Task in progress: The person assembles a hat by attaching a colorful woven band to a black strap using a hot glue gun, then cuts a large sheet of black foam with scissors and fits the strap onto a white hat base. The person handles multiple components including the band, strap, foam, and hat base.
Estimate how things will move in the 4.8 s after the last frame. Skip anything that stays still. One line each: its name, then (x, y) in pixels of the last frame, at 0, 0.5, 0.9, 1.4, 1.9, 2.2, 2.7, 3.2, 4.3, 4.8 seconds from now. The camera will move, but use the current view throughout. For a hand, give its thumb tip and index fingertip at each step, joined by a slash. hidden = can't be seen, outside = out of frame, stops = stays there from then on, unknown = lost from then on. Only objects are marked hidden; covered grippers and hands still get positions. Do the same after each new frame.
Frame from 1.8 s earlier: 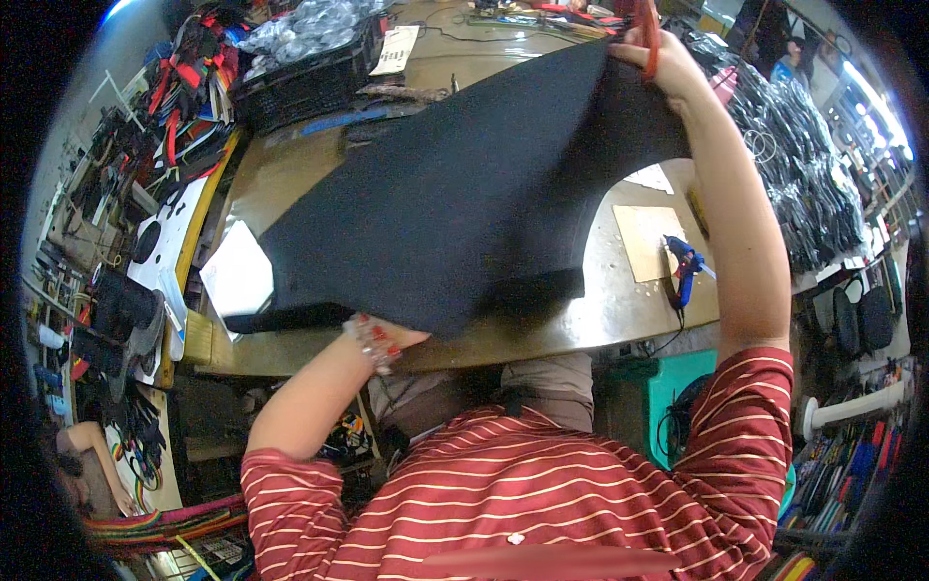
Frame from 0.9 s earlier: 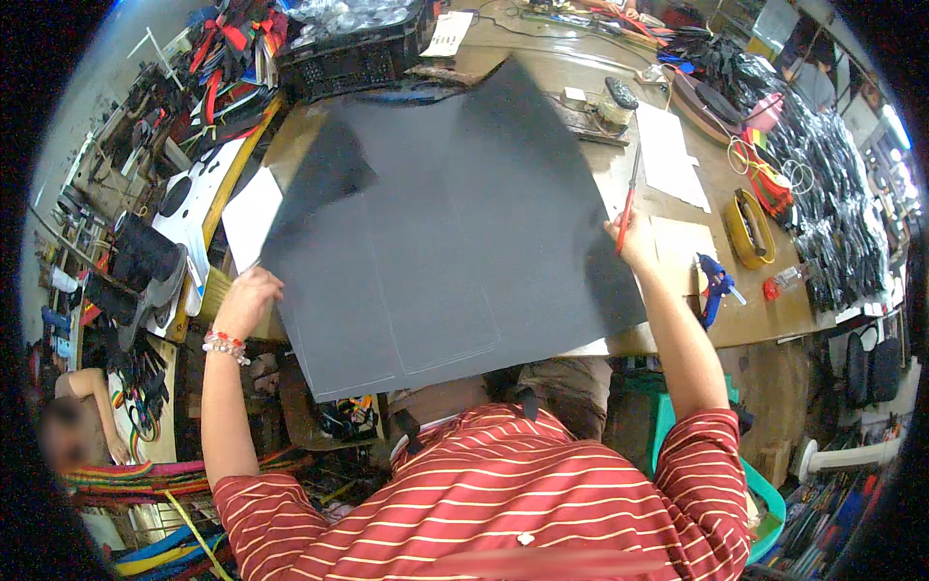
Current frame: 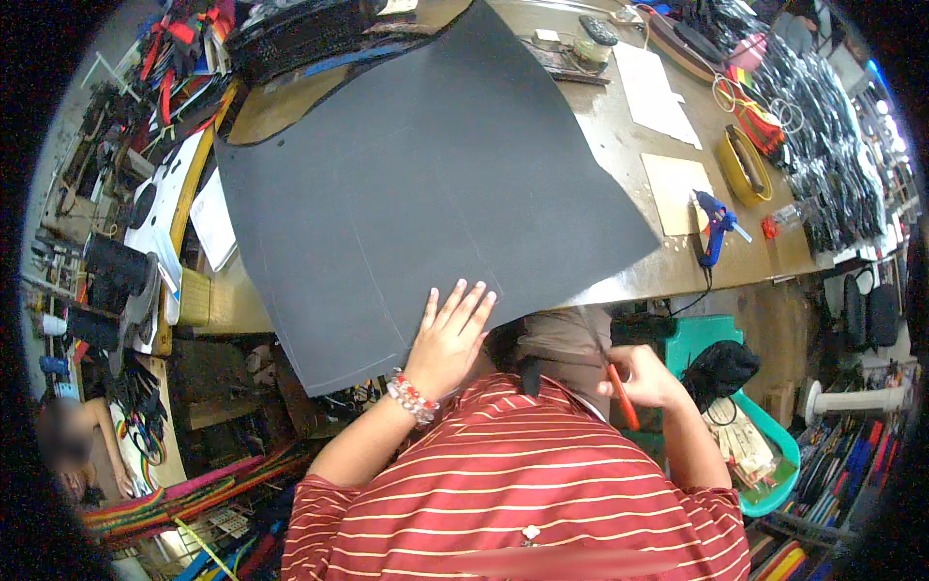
large black foam sheet: (421, 211) (427, 213) (430, 212) (430, 213) (429, 222) stops
orange-handled scissors: (613, 375) (559, 346) (562, 343) (559, 347) (558, 342) (557, 332) (553, 326) (552, 321) (544, 290) (547, 289)
left hand: (481, 336)/(492, 296) (504, 334)/(517, 298) (501, 336)/(518, 302) (502, 337)/(518, 302) (507, 344)/(521, 309) (510, 351)/(525, 316) (515, 356)/(529, 321) (541, 400)/(546, 376) (499, 349)/(511, 350) (506, 352)/(519, 354)
right hand: (594, 390)/(606, 373) (547, 355)/(559, 376) (550, 355)/(563, 374) (546, 355)/(560, 377) (544, 348)/(560, 373) (541, 341)/(559, 365) (537, 334)/(560, 365) (540, 326)/(553, 362) (549, 287)/(528, 322) (559, 284)/(532, 318)

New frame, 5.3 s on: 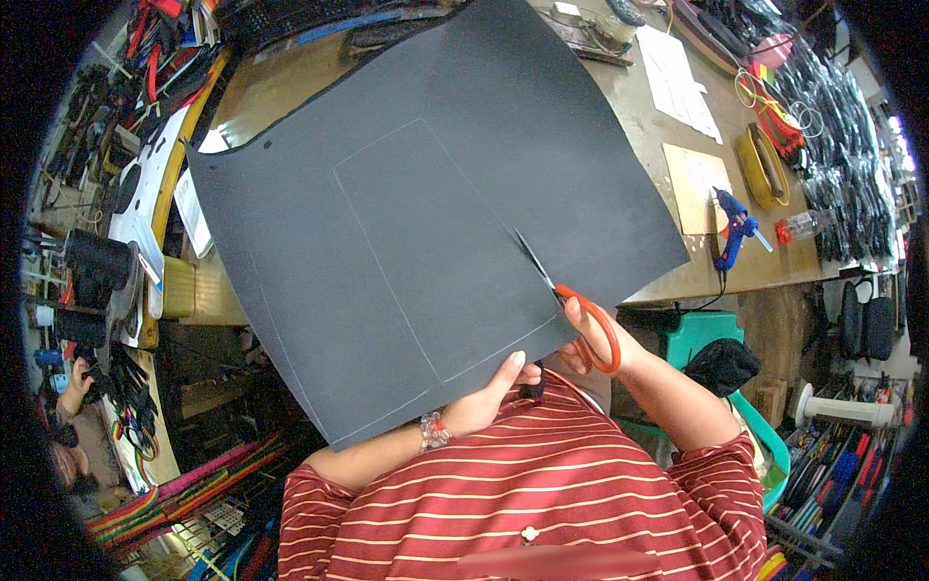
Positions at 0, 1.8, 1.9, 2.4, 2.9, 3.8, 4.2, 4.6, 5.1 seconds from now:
large black foam sheet: (433, 218) (415, 249) (416, 249) (418, 252) (429, 253) (422, 263) (422, 265) (418, 267) (410, 272)
orange-handled scissors: (560, 292) (545, 254) (546, 255) (538, 241) (532, 223) (518, 192) (510, 186) (505, 178) (492, 156)
left hand: (518, 354)/(532, 364) (534, 378)/(543, 384) (532, 376)/(543, 385) (537, 380)/(548, 392) (540, 384)/(550, 394) (545, 397)/(552, 402) (546, 400)/(552, 407) (547, 402)/(554, 410) (553, 404)/(561, 417)
right hand: (567, 294)/(546, 316) (535, 252)/(533, 264) (533, 255)/(536, 262) (528, 237)/(534, 254) (518, 222)/(522, 239) (511, 175)/(498, 204) (497, 175)/(500, 194) (489, 165)/(490, 185) (475, 143)/(480, 162)

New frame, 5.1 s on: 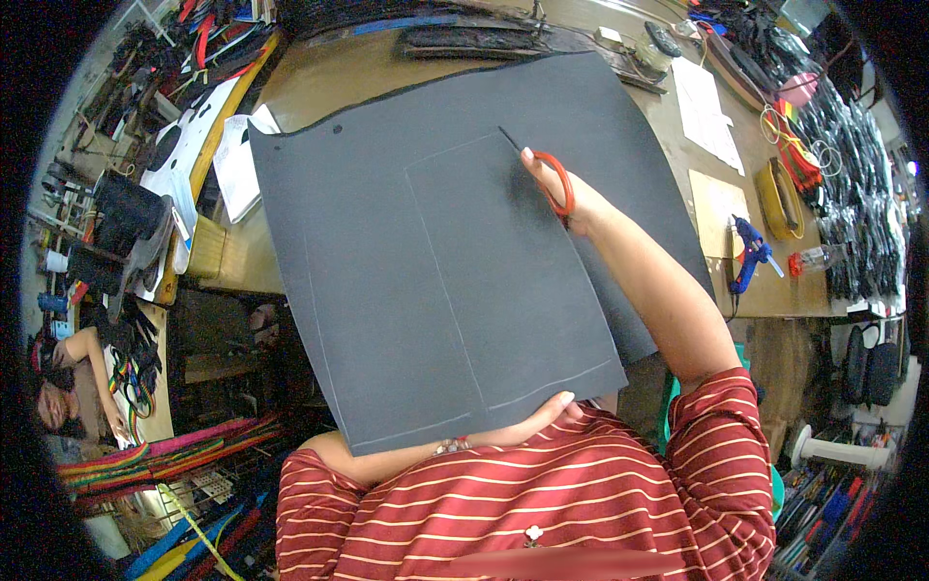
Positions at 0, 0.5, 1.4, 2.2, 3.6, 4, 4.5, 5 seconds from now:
large black foam sheet: (462, 247) (455, 259) (457, 266) (452, 245) (366, 193) stops
black foam offcut: hidden hidden hidden (641, 157) (602, 177) (585, 172) (572, 174) (562, 157)
orange-handled scissors: (534, 163) (524, 137) (519, 102) (517, 84) (413, 189) stops
left hand: (570, 400)/(576, 415) (570, 403)/(577, 415) (577, 414)/(587, 430) (564, 392)/(576, 411) (614, 366)/(641, 350) (604, 268)/(597, 256) (602, 280)/(588, 250) (599, 261)/(591, 208)
right hand: (521, 147)/(519, 169) (515, 110)/(498, 142) (502, 84)/(485, 114) (503, 56)/(492, 90) (721, 222)/(713, 212) (646, 320)/(643, 299) (615, 277)/(608, 243) (625, 228)/(618, 207)

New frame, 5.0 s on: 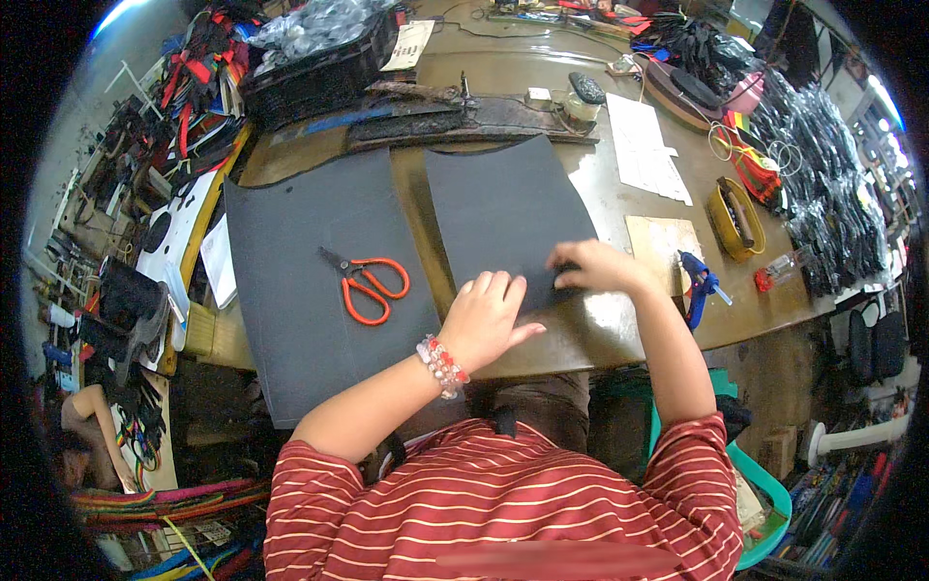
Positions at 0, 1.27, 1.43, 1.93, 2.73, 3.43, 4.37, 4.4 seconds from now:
black foam offcut: (505, 225) (546, 293) (546, 289) (545, 277) (464, 241) hidden hidden hidden
left hand: (533, 325)/(520, 277) (511, 305)/(506, 281) (522, 290)/(516, 265) (536, 275)/(520, 253) (405, 296)/(382, 270) unknown
right hand: (561, 289)/(554, 268) (582, 328)/(588, 299) (585, 312)/(596, 295) (574, 299)/(593, 278) (543, 176)/(536, 158) (443, 285)/(423, 260) (458, 280)/(447, 266) (460, 282)/(447, 267)

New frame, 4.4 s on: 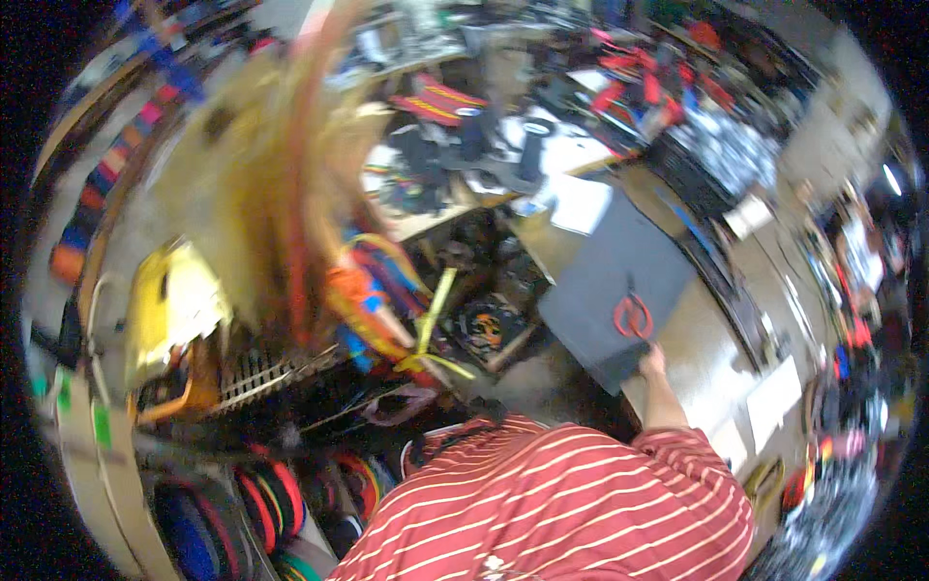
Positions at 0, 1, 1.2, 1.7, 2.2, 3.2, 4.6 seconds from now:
left hand: (72, 404)/(55, 383) (613, 360)/(623, 350) (617, 354)/(628, 344) (669, 402)/(680, 403) (672, 478)/(680, 472) (680, 559)/(682, 563) unknown
right hand: (646, 354)/(648, 341) (648, 457)/(651, 453) (643, 473)/(648, 470) outside outside outside unknown

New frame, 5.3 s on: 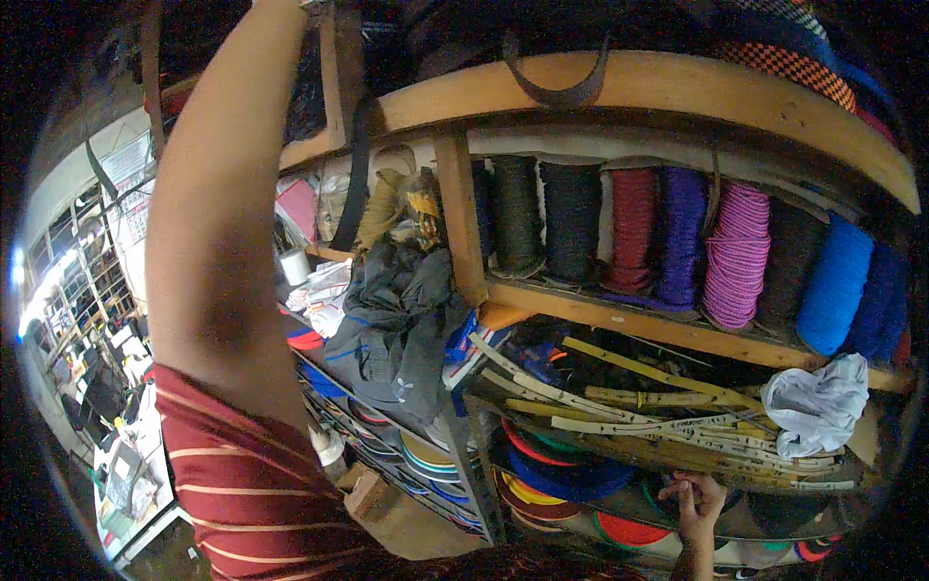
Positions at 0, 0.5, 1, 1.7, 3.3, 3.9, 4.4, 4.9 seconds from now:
right hand: (681, 484)/(676, 483) (671, 475)/(669, 472) (563, 533)/(552, 524) outside unknown

